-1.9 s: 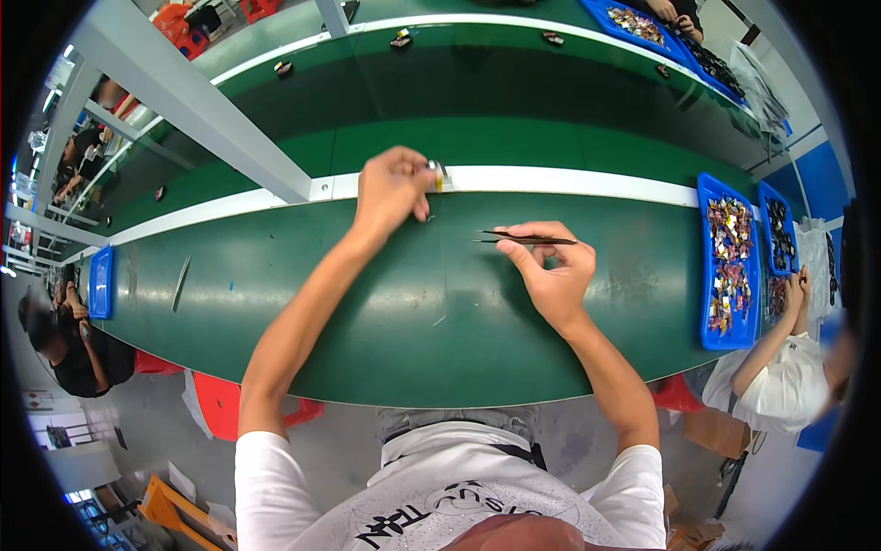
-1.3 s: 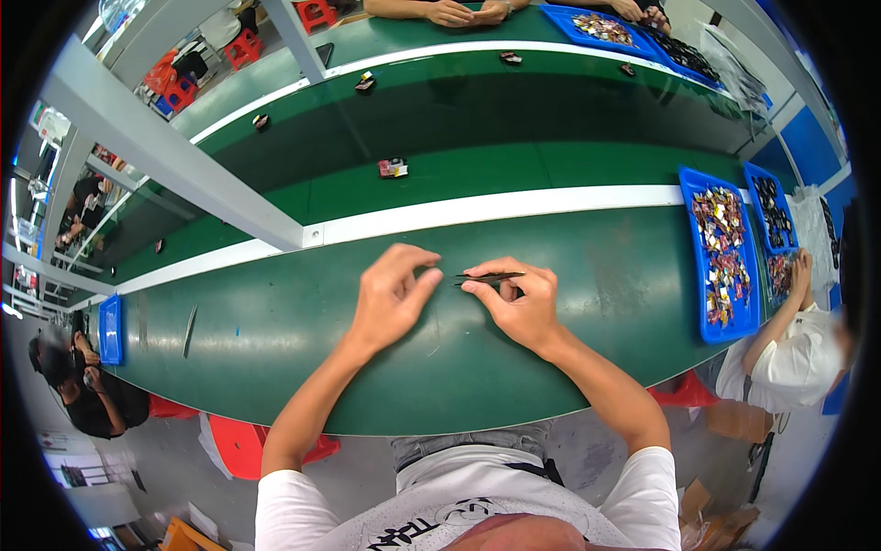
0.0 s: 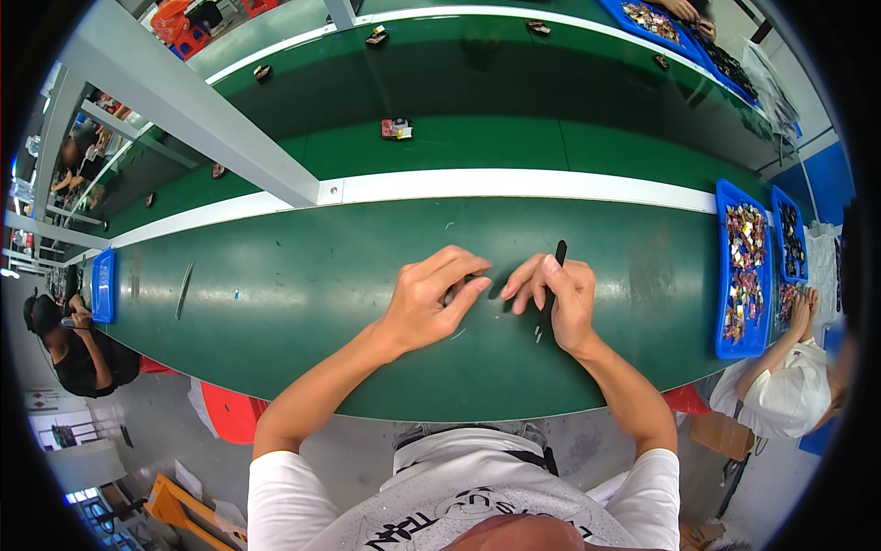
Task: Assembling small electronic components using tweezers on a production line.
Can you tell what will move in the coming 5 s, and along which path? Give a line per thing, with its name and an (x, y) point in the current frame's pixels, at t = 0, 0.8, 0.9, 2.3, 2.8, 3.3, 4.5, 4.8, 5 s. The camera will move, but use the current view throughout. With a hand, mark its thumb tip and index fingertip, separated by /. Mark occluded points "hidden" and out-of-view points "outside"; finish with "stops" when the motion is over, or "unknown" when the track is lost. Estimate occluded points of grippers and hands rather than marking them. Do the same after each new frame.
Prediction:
black tweezers: (553, 282) (498, 352) (495, 356) (507, 341) (502, 331) (503, 329) (542, 300) (538, 275) (541, 270)
left hand: (480, 280)/(486, 266) (492, 295)/(480, 300) (493, 300)/(478, 306) (497, 304)/(489, 308) (506, 301)/(487, 299) (498, 303)/(489, 307) (475, 280)/(492, 262) (418, 234)/(466, 209) (409, 232)/(465, 209)
right hand: (550, 255)/(531, 303) (475, 353)/(479, 353) (474, 355)/(476, 353) (492, 342)/(482, 345) (496, 331)/(494, 339) (491, 333)/(499, 349) (558, 251)/(528, 303) (570, 241)/(521, 279) (573, 235)/(523, 271)

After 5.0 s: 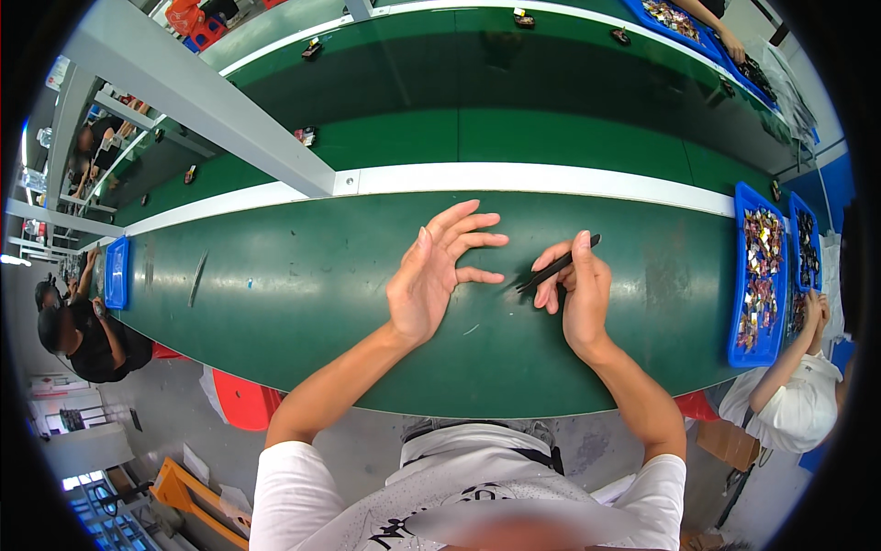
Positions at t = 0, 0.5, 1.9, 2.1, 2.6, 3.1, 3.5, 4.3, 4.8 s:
black tweezers: (555, 267) (546, 273) (557, 264) (551, 271) (537, 329) (518, 345) (518, 342) (524, 348) (510, 354)
left hand: (422, 224)/(479, 202) (419, 221)/(482, 212) (498, 274)/(507, 280) (488, 265)/(502, 275) (487, 270)/(491, 262) (491, 276)/(497, 263) (491, 277)/(499, 265) (479, 262)/(497, 264) (491, 290)/(503, 251)
right hand: (589, 232)/(537, 267) (565, 240)/(529, 278) (547, 257)/(529, 255) (562, 259)/(524, 265) (548, 300)/(515, 311) (513, 329)/(511, 333) (515, 327)/(512, 329) (524, 330)/(516, 333) (505, 341)/(498, 331)

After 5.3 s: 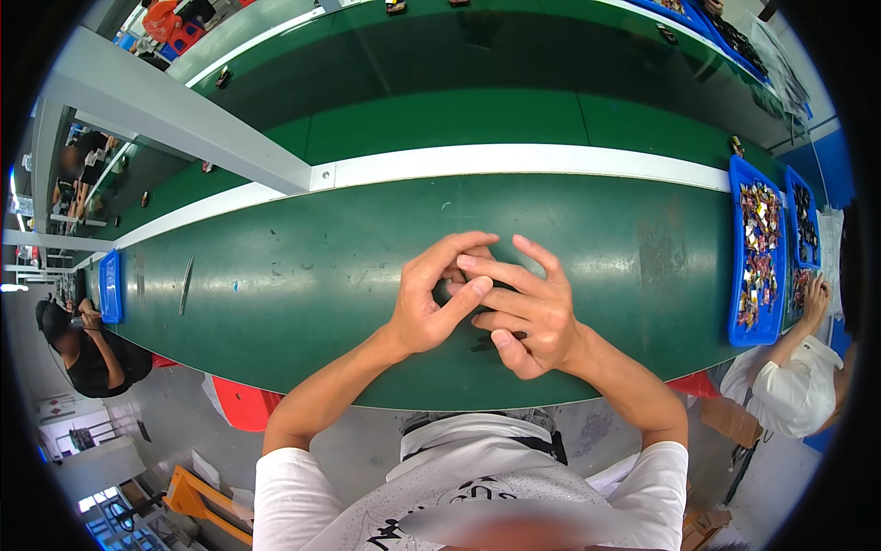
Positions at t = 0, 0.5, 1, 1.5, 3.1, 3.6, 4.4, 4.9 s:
black tweezers: (502, 339) (501, 338) (501, 335) (502, 332) hidden (563, 280) (548, 285) (550, 286)
left hand: (484, 279)/(489, 241) (487, 282)/(476, 279) (495, 289)/(480, 277) (497, 299)/(482, 262) (508, 295)/(488, 295) (507, 272)/(479, 199) (496, 267)/(486, 222) (498, 289)/(489, 290)
right hand: (495, 326)/(499, 323) (496, 322)/(508, 327) (495, 321)/(502, 322) (499, 315)/(485, 307) unknown

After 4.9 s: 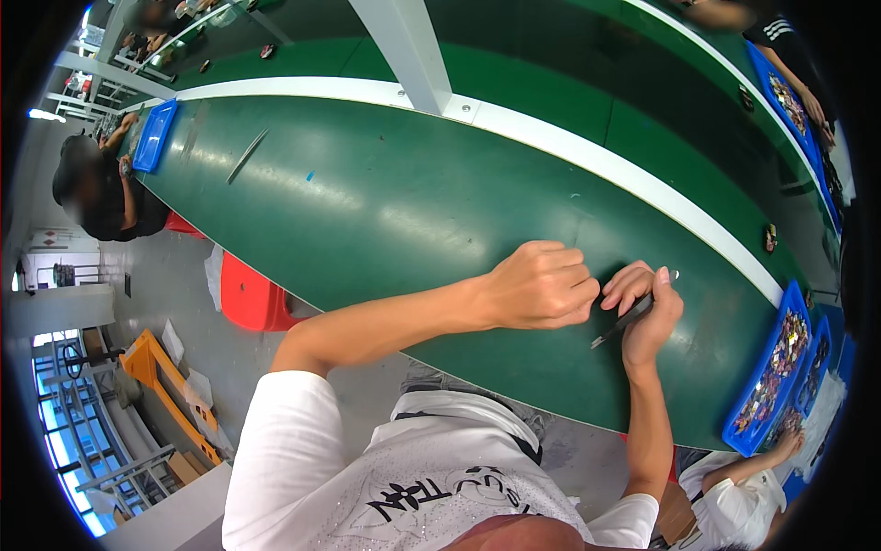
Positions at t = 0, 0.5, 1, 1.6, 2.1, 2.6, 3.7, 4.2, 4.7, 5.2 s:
black tweezers: (632, 314) (621, 304) (649, 267) (665, 256) (685, 245) (649, 246) (665, 255) (647, 249) (617, 267) (638, 268)
small black electronic module: (771, 238) (771, 238) (771, 238) (771, 238) (771, 238) (771, 238) (753, 210) (743, 216) (627, 238) (627, 253)
left hand: (581, 294)/(576, 292) (584, 300)/(563, 300) (591, 298)/(563, 298) (587, 308)/(573, 295) (634, 150)/(622, 141) (703, 157)/(700, 147) (733, 195)/(722, 179) (710, 184)/(705, 179) (570, 204)/(572, 190) (579, 243)/(586, 224)
right hand: (667, 267)/(624, 309) (662, 265)/(609, 297) (653, 259)/(641, 252) (661, 246)/(652, 237) (677, 231)/(672, 222) (635, 235)/(638, 229) (638, 238)/(639, 231) (631, 241)/(631, 230) (596, 269)/(604, 257) (615, 266)/(624, 261)

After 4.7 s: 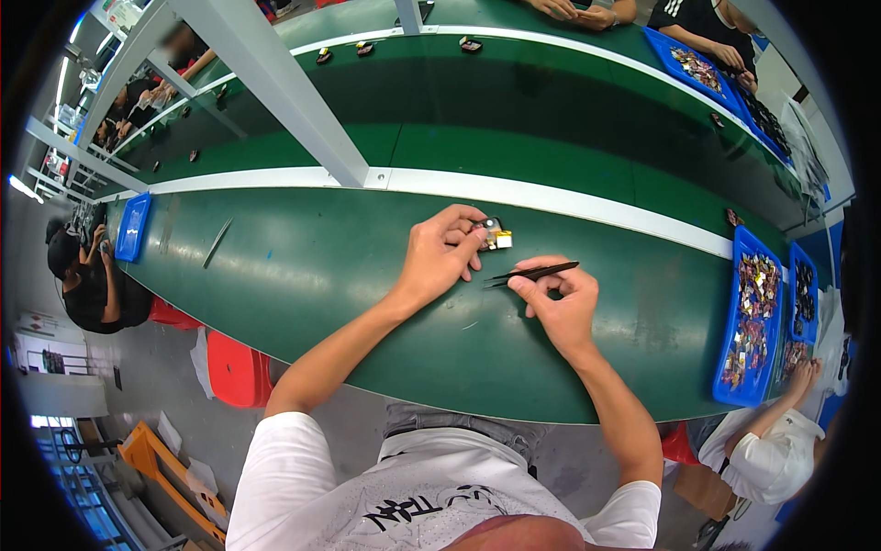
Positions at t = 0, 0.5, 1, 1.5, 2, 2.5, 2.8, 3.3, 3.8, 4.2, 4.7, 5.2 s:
black tweezers: (534, 273) (554, 268) (558, 267) (555, 271) (554, 269) (556, 267) (556, 267) (557, 277) stops
small black electronic module: (493, 236) (499, 252) stops
left hand: (481, 232)/(482, 221) (495, 263)/(500, 246) (495, 265)/(498, 248) (496, 267)/(501, 252) (497, 268)/(505, 252) (498, 268)/(506, 252) (498, 266)/(507, 251) (499, 269)/(506, 255) (499, 269)/(505, 253) (499, 268)/(507, 251) stops
right hand: (514, 280)/(520, 268) (532, 272)/(540, 266) (536, 268)/(544, 263) (533, 271)/(542, 265) (533, 274)/(542, 267) (536, 270)/(544, 266) (537, 271)/(543, 265) (533, 277)/(539, 272) stops

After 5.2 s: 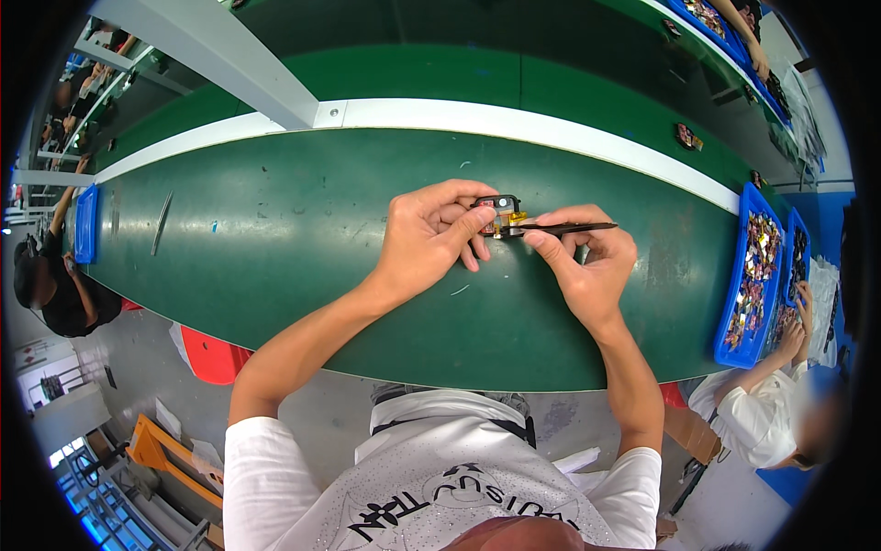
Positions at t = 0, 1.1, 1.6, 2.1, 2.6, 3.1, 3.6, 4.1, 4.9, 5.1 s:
black tweezers: (560, 229) (544, 268) (548, 259) (541, 260) (536, 256) (538, 227) (537, 225) (529, 223) (562, 208) (559, 212)
small black electronic module: (500, 216) (497, 228) (499, 224) (494, 224) (487, 219) (483, 176) (422, 3) (403, 49) stops
small black electronic module: (687, 138) (687, 138) (687, 138) (687, 138) (687, 138) (687, 138) (687, 138) (640, 112) (505, 221) (502, 221)
left hand: (487, 210)/(495, 194) (492, 214)/(494, 212) (497, 226)/(501, 204) (494, 223)/(497, 208) (491, 217)/(493, 204) (491, 169)/(491, 157) (483, 14)/(464, 0) (594, 88)/(583, 88) (482, 195)/(480, 190) (489, 206)/(487, 199)
right hand: (530, 231)/(542, 222) (516, 258)/(517, 261) (519, 252)/(524, 252) (517, 252)/(519, 253) (514, 248)/(515, 251) (521, 224)/(534, 222) (515, 219)/(527, 216) (514, 219)/(528, 216) (534, 210)/(543, 205) (537, 213)/(543, 206)

